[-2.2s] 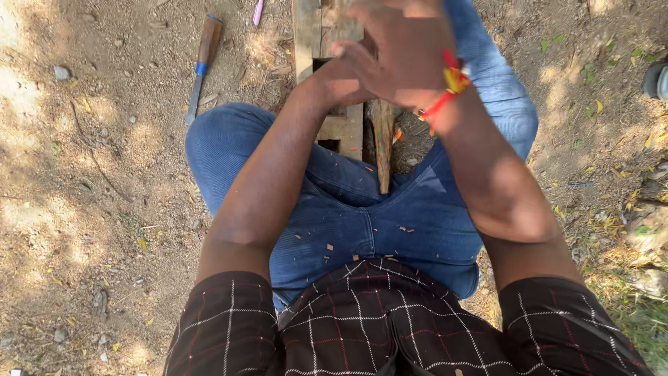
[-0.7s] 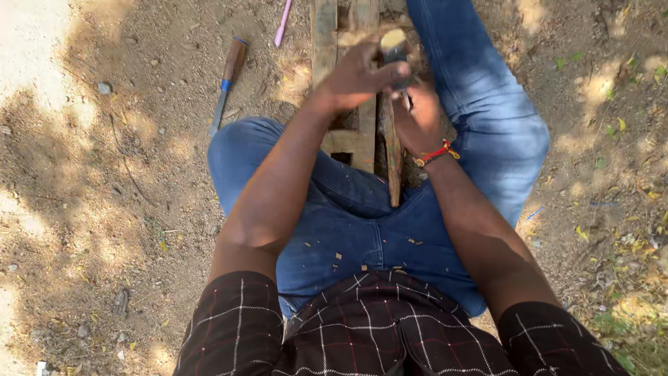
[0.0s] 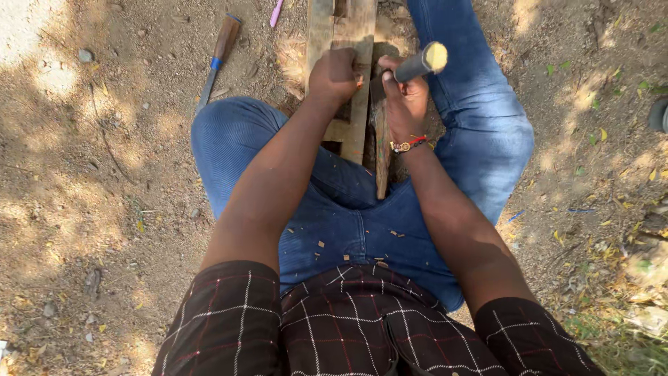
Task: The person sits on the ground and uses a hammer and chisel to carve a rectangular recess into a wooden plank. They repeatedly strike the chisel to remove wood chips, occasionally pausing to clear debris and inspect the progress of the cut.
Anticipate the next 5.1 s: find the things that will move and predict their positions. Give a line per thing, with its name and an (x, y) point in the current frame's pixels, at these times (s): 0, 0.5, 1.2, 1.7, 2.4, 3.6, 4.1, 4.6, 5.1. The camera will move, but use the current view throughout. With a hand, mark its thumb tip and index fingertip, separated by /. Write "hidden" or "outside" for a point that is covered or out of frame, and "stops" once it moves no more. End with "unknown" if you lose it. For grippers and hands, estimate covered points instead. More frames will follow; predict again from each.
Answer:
wide steel chisel with grey handle: (401, 73) (398, 76) (399, 76) (399, 76) (386, 80) (391, 72) (390, 67) (397, 73) (393, 78)
wooden mallet: (381, 136) (381, 136) (381, 136) (381, 136) (381, 136) (381, 136) (381, 136) (489, 75) (459, 109)
short orange pencil stub: (359, 81) (359, 82) hidden hidden (364, 58) (362, 66) hidden hidden hidden
left hand: (352, 75)/(353, 66) (352, 69)/(353, 66) (354, 73)/(354, 67) (350, 73)/(353, 67) (366, 75)/(392, 41) (382, 95)/(390, 34) (404, 88)/(409, 56) (415, 91)/(416, 65) (403, 101)/(402, 79)
right hand: (386, 74)/(385, 64) (382, 75)/(384, 58) (385, 76)/(390, 58) (384, 76)/(389, 56) (367, 83)/(376, 68) (363, 81)/(366, 63) (372, 125)/(402, 89) (447, 111)/(529, 54) (442, 154)/(493, 98)

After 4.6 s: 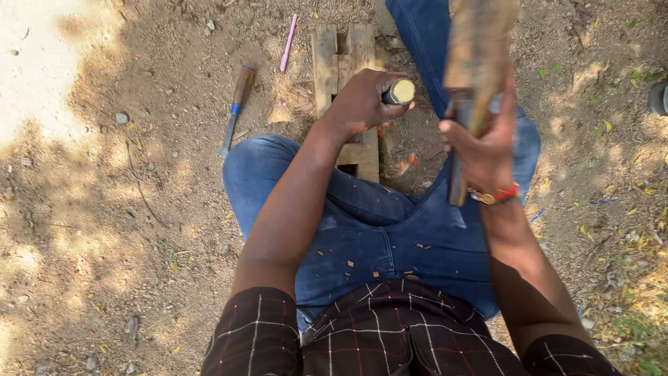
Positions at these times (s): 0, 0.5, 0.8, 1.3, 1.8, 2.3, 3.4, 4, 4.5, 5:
wide steel chisel with grey handle: (392, 95) (390, 100) (374, 76) (370, 86) (415, 105) (413, 105) (409, 109) (408, 110) (400, 105) (413, 103)
wooden mallet: (472, 89) (445, 122) (412, 165) (387, 172) (398, 172) stops
left hand: (411, 109)/(409, 85) (402, 119)/(399, 99) (402, 77)/(393, 77) (403, 71)/(395, 70) (409, 75)/(416, 57) (368, 97)/(367, 97) (363, 107)/(361, 101) (360, 112)/(360, 108) (408, 89)/(417, 75) (436, 128)/(424, 100)
right hand: (443, 124)/(513, 64) (442, 164)/(481, 108) (398, 178)/(407, 155) (382, 181)/(394, 148) (385, 135)/(393, 110) (385, 124)/(396, 92) (381, 125)/(391, 95) (380, 124)/(389, 95) (373, 124)/(385, 110) (384, 118)/(385, 107)

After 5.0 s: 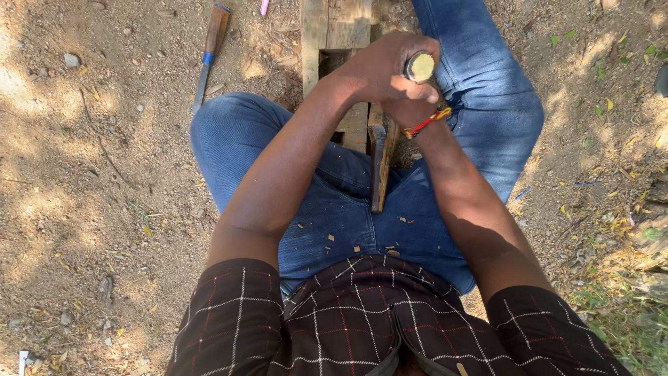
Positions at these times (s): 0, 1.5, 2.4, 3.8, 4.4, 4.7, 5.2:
wide steel chisel with grey handle: (411, 70) (357, 26) (398, 64) (416, 58) (441, 159) (428, 136) (416, 139)
wooden mallet: (382, 144) (382, 144) (442, 127) (404, 141) (388, 159) stops
left hand: (435, 99)/(424, 66) (381, 14)/outside (430, 80)/(421, 65) (417, 74)/(425, 42) (441, 149)/(471, 126) (367, 42)/(367, 31) (341, 76)/(337, 83)
right hand: (379, 87)/(380, 74) (418, 66)/(410, 61) (427, 131)/(445, 87) (378, 158)/(406, 114) (463, 117)/(442, 98) (427, 131)/(411, 106) (407, 137)/(396, 111)

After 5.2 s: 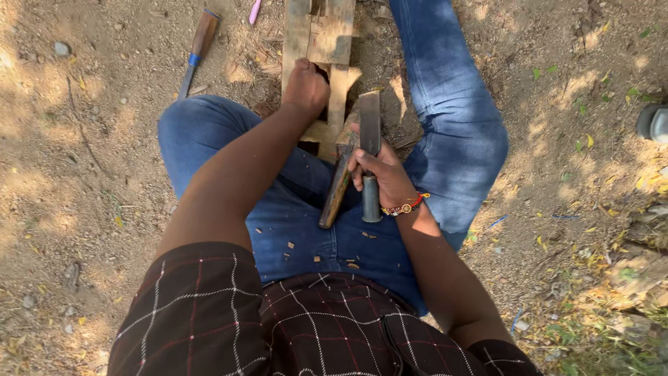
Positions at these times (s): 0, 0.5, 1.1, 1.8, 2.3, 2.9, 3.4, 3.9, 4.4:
wide steel chisel with grey handle: (371, 155) (368, 161) (377, 164) (371, 155) (366, 162) (358, 158) (357, 155) (364, 147) (362, 142)
short orange pencil stub: hidden hidden hidden hidden hidden (316, 67) (333, 79) (338, 92) (334, 91)
left hand: (311, 94)/(308, 101) (313, 95)/(307, 96) (325, 90)/(326, 86) (316, 59)/(320, 57) (302, 46)/(309, 40) (313, 65)/(319, 64) (338, 87)/(334, 79) (343, 93)/(352, 87) (347, 93)/(351, 88)
right hand: (360, 152)/(354, 128) (356, 156)/(351, 134) (367, 151)/(363, 135) (364, 148)/(360, 135) (356, 152)/(352, 138) (343, 148)/(348, 131) (340, 147)/(342, 138) (379, 128)/(346, 124) (385, 128)/(353, 117)

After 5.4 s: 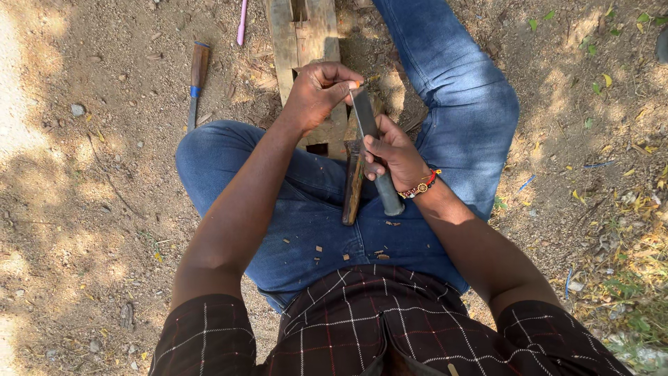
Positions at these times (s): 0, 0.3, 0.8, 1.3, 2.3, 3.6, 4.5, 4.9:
left hand: (353, 85)/(361, 81) (357, 92)/(360, 98) (354, 88)/(354, 84) (354, 86)/(356, 93) (344, 90)/(344, 87) (352, 88)/(353, 87) (358, 92)/(365, 74) (358, 94)/(364, 87)
right hand: (367, 138)/(371, 136) (385, 122)/(386, 121) (362, 139)/(365, 136) (361, 138)/(366, 137) (362, 139)/(366, 131) (365, 153)/(356, 133) (380, 124)/(368, 121) (380, 122)/(368, 121)

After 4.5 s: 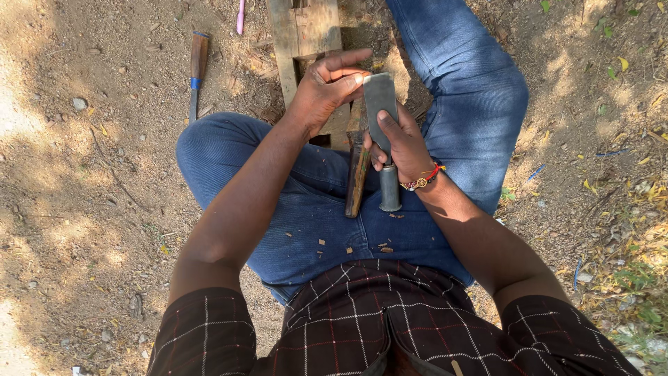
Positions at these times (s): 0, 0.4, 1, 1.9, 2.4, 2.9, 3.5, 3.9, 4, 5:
wide steel chisel with grey handle: (385, 141) (384, 143) (386, 144) (387, 148) (385, 150) (383, 153) (382, 155) (382, 155) (381, 155) (387, 145)
short orange pencil stub: (360, 78) (357, 81) (358, 83) (355, 90) (354, 94) (350, 98) (349, 101) (348, 101) (349, 101) (357, 86)
left hand: (359, 78)/(365, 58) (358, 80)/(364, 72) (360, 81)/(361, 76) (360, 88)/(363, 83) (357, 91)/(360, 91) (353, 97)/(357, 96) (350, 100)/(353, 103) (351, 96)/(351, 104) (351, 96)/(352, 104) (358, 79)/(365, 86)
right hand: (382, 111)/(370, 109) (382, 109)/(371, 108) (385, 111)/(373, 112) (386, 113)/(373, 119) (380, 120)/(367, 120) (377, 124)/(364, 126) (375, 128)/(362, 125) (375, 129)/(361, 125) (375, 129)/(362, 124) (382, 118)/(371, 111)

